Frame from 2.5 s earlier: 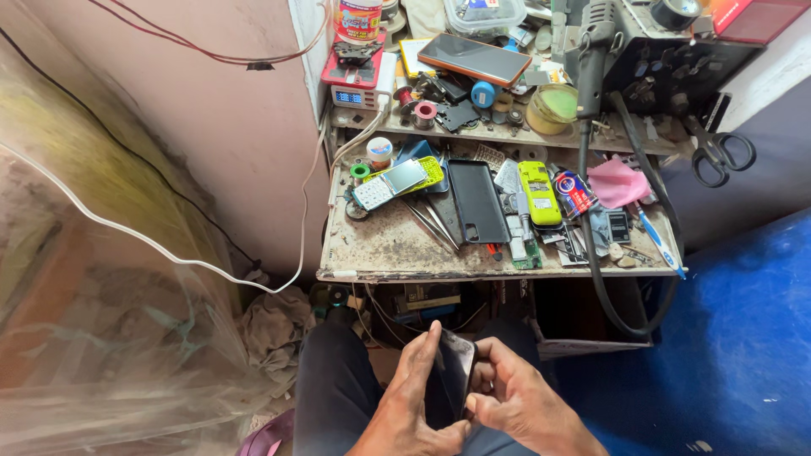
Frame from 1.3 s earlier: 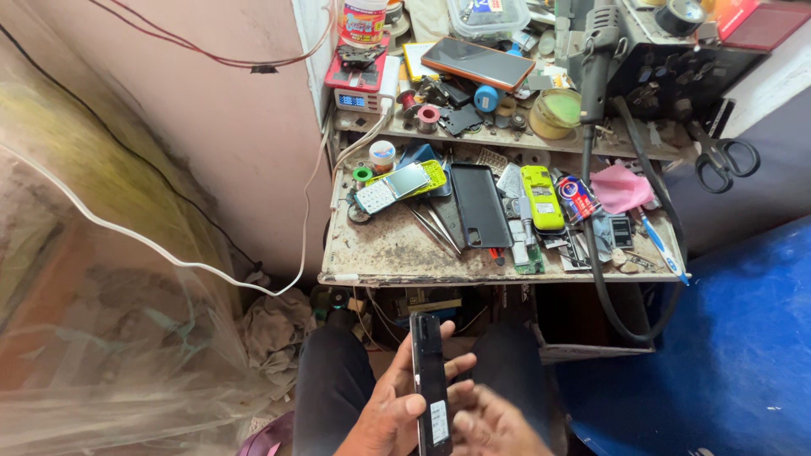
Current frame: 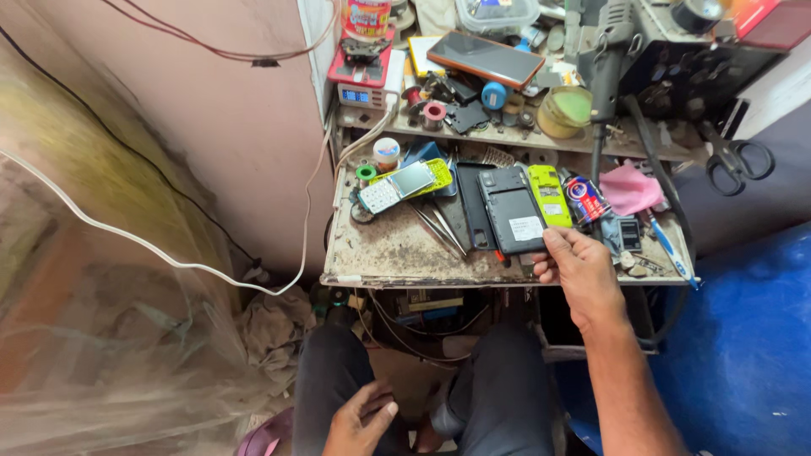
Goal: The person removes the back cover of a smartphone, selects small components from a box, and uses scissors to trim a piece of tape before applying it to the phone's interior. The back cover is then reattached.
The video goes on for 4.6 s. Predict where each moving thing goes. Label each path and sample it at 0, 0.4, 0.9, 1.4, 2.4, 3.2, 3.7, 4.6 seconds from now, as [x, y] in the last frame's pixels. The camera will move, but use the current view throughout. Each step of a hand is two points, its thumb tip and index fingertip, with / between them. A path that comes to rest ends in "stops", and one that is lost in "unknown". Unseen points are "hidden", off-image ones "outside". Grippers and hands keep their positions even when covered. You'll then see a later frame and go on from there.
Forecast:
black smartphone without back cover: [512, 210] [559, 198] [555, 197] [548, 199] [542, 191] stops
dark blue phone back cover: [474, 206] [474, 206] [483, 212] [465, 240] [400, 270] [417, 286] [418, 270] [465, 366]
left hand: [393, 399]/[386, 379] [417, 316]/[414, 305] [476, 239]/[458, 257] [423, 256]/[419, 277] [354, 249]/[340, 248] [363, 260]/[344, 266] [366, 253]/[347, 259] [405, 357]/[396, 359]
right hand: [550, 235]/[537, 236] [594, 233]/[582, 232] [580, 229]/[574, 221] [570, 237]/[590, 223] [444, 325]/[443, 326] [449, 267]/[460, 264] [450, 276]/[457, 274] [481, 401]/[474, 377]

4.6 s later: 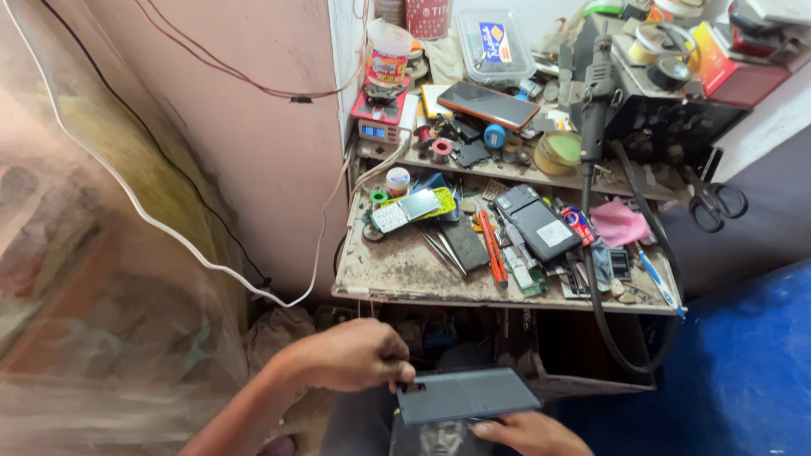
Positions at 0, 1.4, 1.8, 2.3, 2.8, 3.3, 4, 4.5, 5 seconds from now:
dark blue phone back cover: [466, 395] outside outside outside outside outside outside outside outside
black and yellow earphones box of small parts: [437, 440] [440, 415] stops
left hand: [410, 377]/[402, 381] outside outside outside outside outside [431, 448]/[430, 443] outside outside
right hand: [482, 431]/[475, 408] outside outside outside outside outside outside outside outside

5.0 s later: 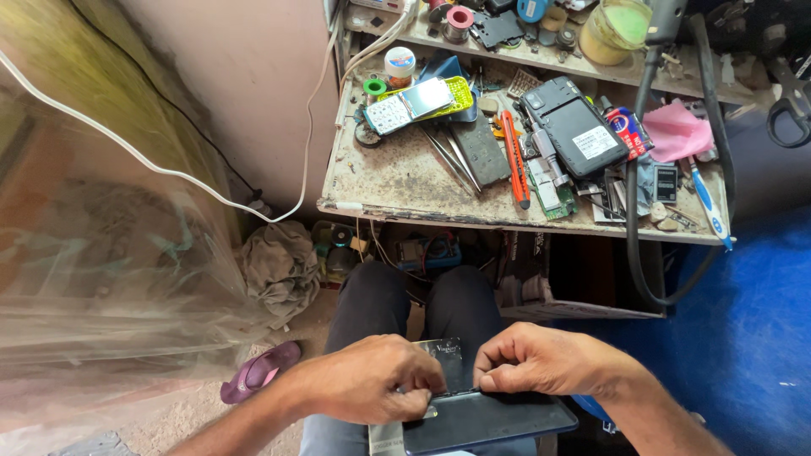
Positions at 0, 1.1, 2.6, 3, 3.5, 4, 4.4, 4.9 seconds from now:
dark blue phone back cover: [489, 419] [490, 392] [409, 199] stops
black and yellow earphones box of small parts: [450, 371] [450, 371] [446, 374] [449, 375] [425, 356] [415, 353] [412, 355] [412, 363]
left hand: [421, 401]/[436, 395] [401, 318]/[385, 342] [420, 411]/[406, 359] [422, 426]/[408, 357] [418, 401]/[379, 343] [420, 402]/[369, 339] [412, 413]/[366, 344] [310, 403]/[313, 378]
right hand: [484, 386]/[490, 396] [486, 360]/[485, 369] [481, 313]/[487, 299] [485, 348]/[484, 332] [471, 302]/[454, 302] [492, 307]/[456, 300] [453, 328]/[451, 297] [457, 322]/[458, 293]

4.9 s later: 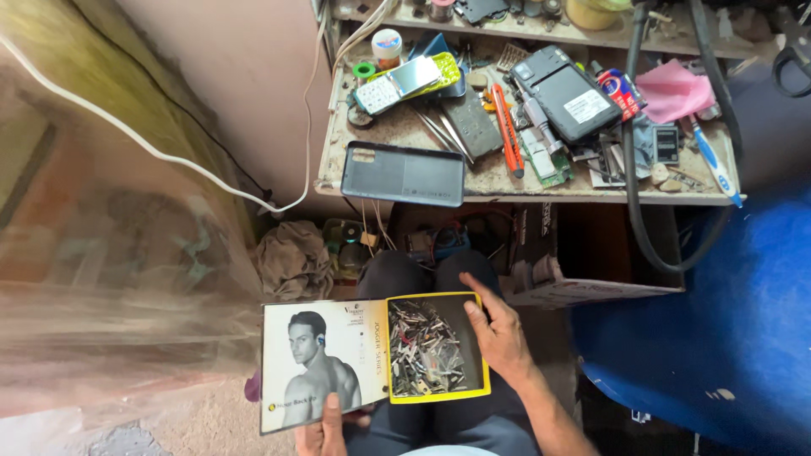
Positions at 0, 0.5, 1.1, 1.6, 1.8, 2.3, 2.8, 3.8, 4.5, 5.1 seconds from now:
left hand: [327, 392]/[330, 369] [365, 415]/[354, 405] [405, 410]/[391, 374] [412, 395]/[406, 354] [412, 395]/[407, 356] [415, 395]/[407, 353] [419, 398]/[408, 356] [420, 395]/[410, 356] [421, 395]/[411, 358] [418, 393]/[416, 369]
right hand: [468, 305]/[468, 277] [471, 303]/[469, 278] [467, 370]/[467, 359] [455, 376]/[457, 363] [455, 361]/[455, 349] [460, 351]/[464, 346] [469, 363]/[476, 349] [478, 334]/[480, 334] [488, 329]/[491, 321] [458, 349]/[456, 333]

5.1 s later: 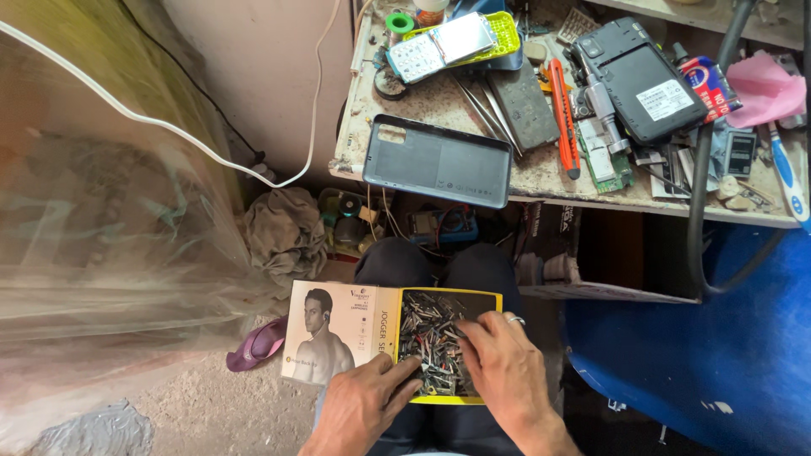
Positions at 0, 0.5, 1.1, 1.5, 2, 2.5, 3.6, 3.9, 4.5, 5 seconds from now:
left hand: [416, 386]/[415, 360] [418, 375]/[410, 343] [420, 380]/[422, 348] [418, 383]/[420, 353] [419, 384]/[419, 354] [418, 383]/[419, 353] [446, 371]/[448, 356] [442, 371]/[443, 357] stops
right hand: [462, 344]/[461, 328] [469, 354]/[476, 347] [446, 357]/[444, 343] [451, 347]/[449, 338] [448, 355]/[443, 339] [446, 348]/[439, 337] [467, 359]/[467, 368] [462, 359]/[459, 370] [455, 360]/[452, 360] [459, 362]/[452, 362]

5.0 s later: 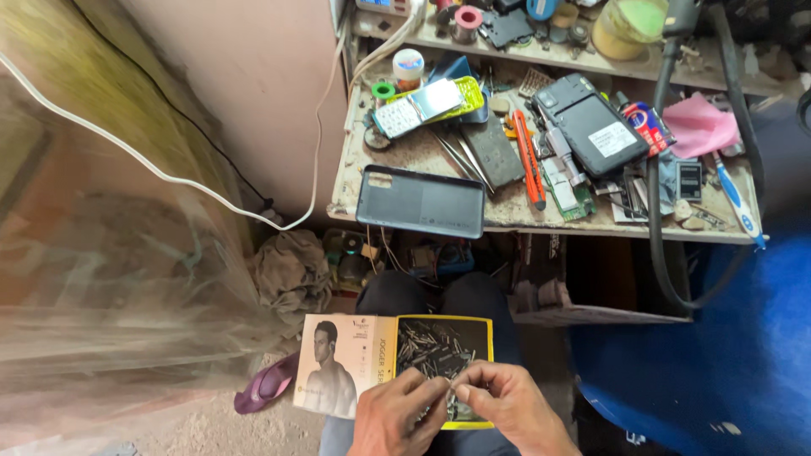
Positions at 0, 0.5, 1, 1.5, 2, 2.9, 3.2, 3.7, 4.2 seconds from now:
tiny metal phone component: [452, 386] [451, 388] [453, 388] [469, 385] [545, 393] [576, 398] stops
left hand: [442, 402]/[442, 388] [444, 403]/[442, 388] [445, 402]/[441, 387] [459, 402]/[459, 385] [530, 391]/[525, 392] [568, 407]/[570, 400] [563, 403]/[563, 399] [569, 405]/[568, 397] [570, 408]/[574, 398]
right hand: [461, 392]/[456, 392] [462, 390]/[457, 398] [463, 390]/[459, 400] [475, 391]/[470, 395] [552, 400]/[548, 407] [593, 396]/[583, 403] stops

